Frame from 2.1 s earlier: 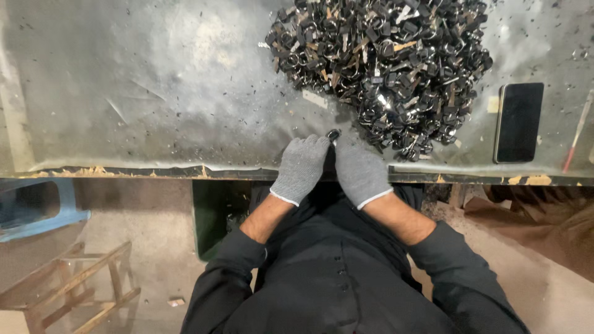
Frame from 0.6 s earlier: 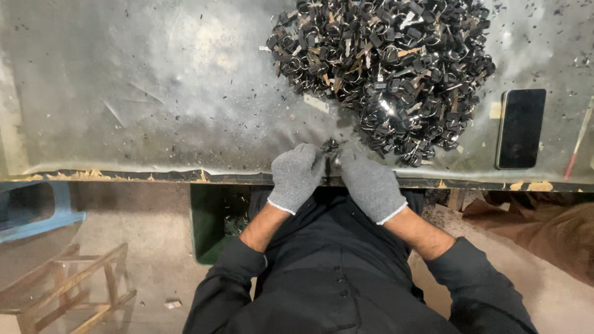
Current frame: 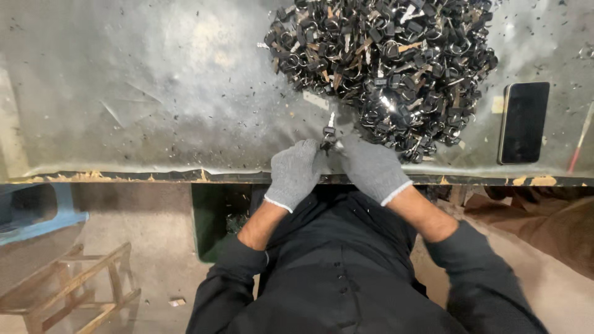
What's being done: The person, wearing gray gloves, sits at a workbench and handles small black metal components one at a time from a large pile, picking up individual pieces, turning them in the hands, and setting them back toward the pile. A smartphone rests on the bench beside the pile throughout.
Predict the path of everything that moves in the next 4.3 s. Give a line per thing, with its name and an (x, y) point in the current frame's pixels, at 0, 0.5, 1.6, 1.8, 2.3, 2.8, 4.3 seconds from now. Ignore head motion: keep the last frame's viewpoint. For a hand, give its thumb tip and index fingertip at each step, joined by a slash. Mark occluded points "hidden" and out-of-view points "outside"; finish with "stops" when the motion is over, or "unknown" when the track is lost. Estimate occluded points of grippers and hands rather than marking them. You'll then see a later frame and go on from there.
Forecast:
small metal trimming knife: (338, 146) (330, 148) (341, 147) (342, 147) (345, 150) (351, 147) (330, 149)
left hand: (316, 161)/(317, 149) (319, 152)/(316, 151) (316, 153)/(315, 149) (321, 155)/(316, 149) (312, 145)/(314, 136) (315, 145)/(318, 130) (316, 154)/(324, 135)
right hand: (340, 163)/(349, 155) (340, 147)/(345, 146) (335, 156)/(336, 151) (338, 156)/(347, 147) (339, 159)/(348, 148) (347, 155)/(361, 149) (338, 156)/(339, 148)

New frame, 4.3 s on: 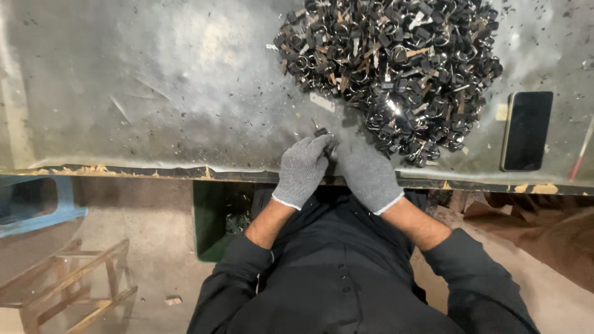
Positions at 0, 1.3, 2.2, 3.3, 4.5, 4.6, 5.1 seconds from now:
left hand: (320, 155)/(329, 137) (321, 161)/(313, 159) (324, 155)/(334, 137) (320, 151)/(319, 147) stops

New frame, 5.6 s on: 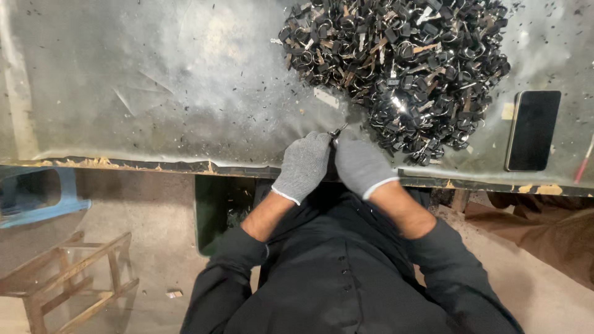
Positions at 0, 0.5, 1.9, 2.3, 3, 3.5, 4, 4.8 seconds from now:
small metal trimming knife: hidden (341, 148) hidden (342, 140) (339, 148) (326, 173) (336, 143) (341, 143)
left hand: (325, 147)/(325, 142) (326, 149)/(328, 139) (322, 149)/(321, 121) (319, 149)/(319, 142) (328, 151)/(324, 151) (332, 147)/(354, 122) (324, 148)/(324, 141) (325, 149)/(328, 137)
right hand: (343, 152)/(348, 146) (341, 151)/(349, 129) (346, 150)/(352, 137) (342, 142)/(347, 135) (343, 155)/(349, 149) (326, 183)/(336, 173) (337, 154)/(348, 141) (338, 155)/(349, 141)

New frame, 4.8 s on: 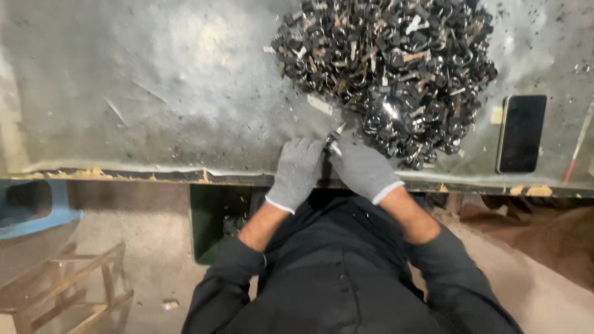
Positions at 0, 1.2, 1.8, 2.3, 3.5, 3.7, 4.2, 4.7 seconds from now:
black-headed keys on a ring: hidden hidden hidden (319, 94) (344, 174) (345, 173) (346, 170) (339, 158)
small metal trimming knife: (335, 148) (334, 152) (341, 150) (345, 152) (368, 175) (380, 162) (370, 169) (357, 172)
left hand: (319, 156)/(322, 143) (323, 160)/(320, 158) (320, 107)/(317, 94) (317, 90)/(314, 78) (338, 181)/(342, 171) (321, 171)/(323, 165) (337, 182)/(341, 171) (328, 188)/(339, 182)
right hand: (333, 160)/(343, 146) (348, 149)/(353, 143) (340, 163)/(349, 141) (343, 163)/(353, 152) (353, 182)/(356, 160) (358, 167)/(362, 154) (353, 168)/(358, 160) (336, 194)/(335, 178)

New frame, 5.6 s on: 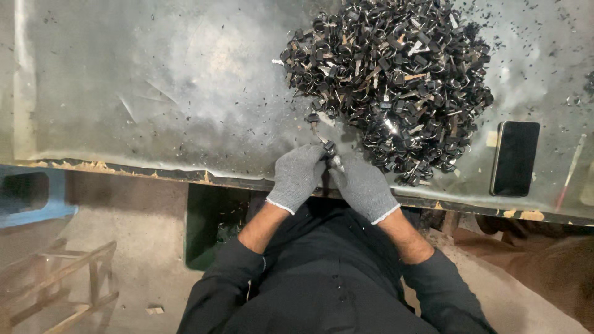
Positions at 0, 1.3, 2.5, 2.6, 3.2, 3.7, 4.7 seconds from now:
right hand: (332, 171)/(341, 160) (349, 174)/(349, 168) (346, 170)/(351, 144) (343, 168)/(347, 152) (347, 165)/(352, 154) (343, 162)/(350, 160) (339, 164)/(345, 160)

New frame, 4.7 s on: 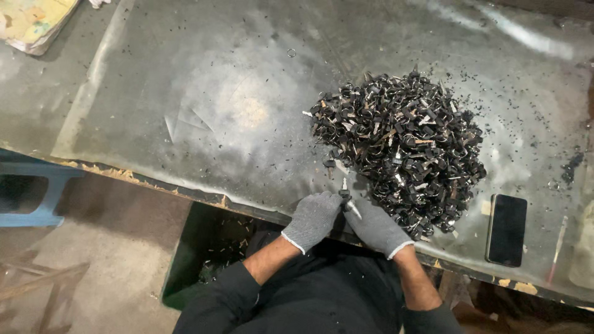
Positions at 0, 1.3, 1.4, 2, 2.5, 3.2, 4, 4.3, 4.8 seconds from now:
small metal trimming knife: (354, 210) (345, 211) (345, 210) (349, 208) (344, 211) (342, 204) (341, 230) (348, 208) (347, 204)
left hand: (335, 210)/(337, 203) (335, 209)/(332, 207) (336, 212)/(333, 210) (337, 212)/(332, 212) (327, 205)/(321, 200) (328, 206)/(327, 203) (349, 206)/(348, 191) (338, 210)/(341, 199) (337, 207)/(334, 203)
right hand: (346, 210)/(351, 209) (356, 217)/(355, 193) (355, 216)/(356, 194) (352, 212)/(362, 209) (341, 219)/(348, 207) (340, 214)/(350, 201) (341, 236)/(348, 226) (348, 218)/(357, 210) (346, 215)/(355, 208)

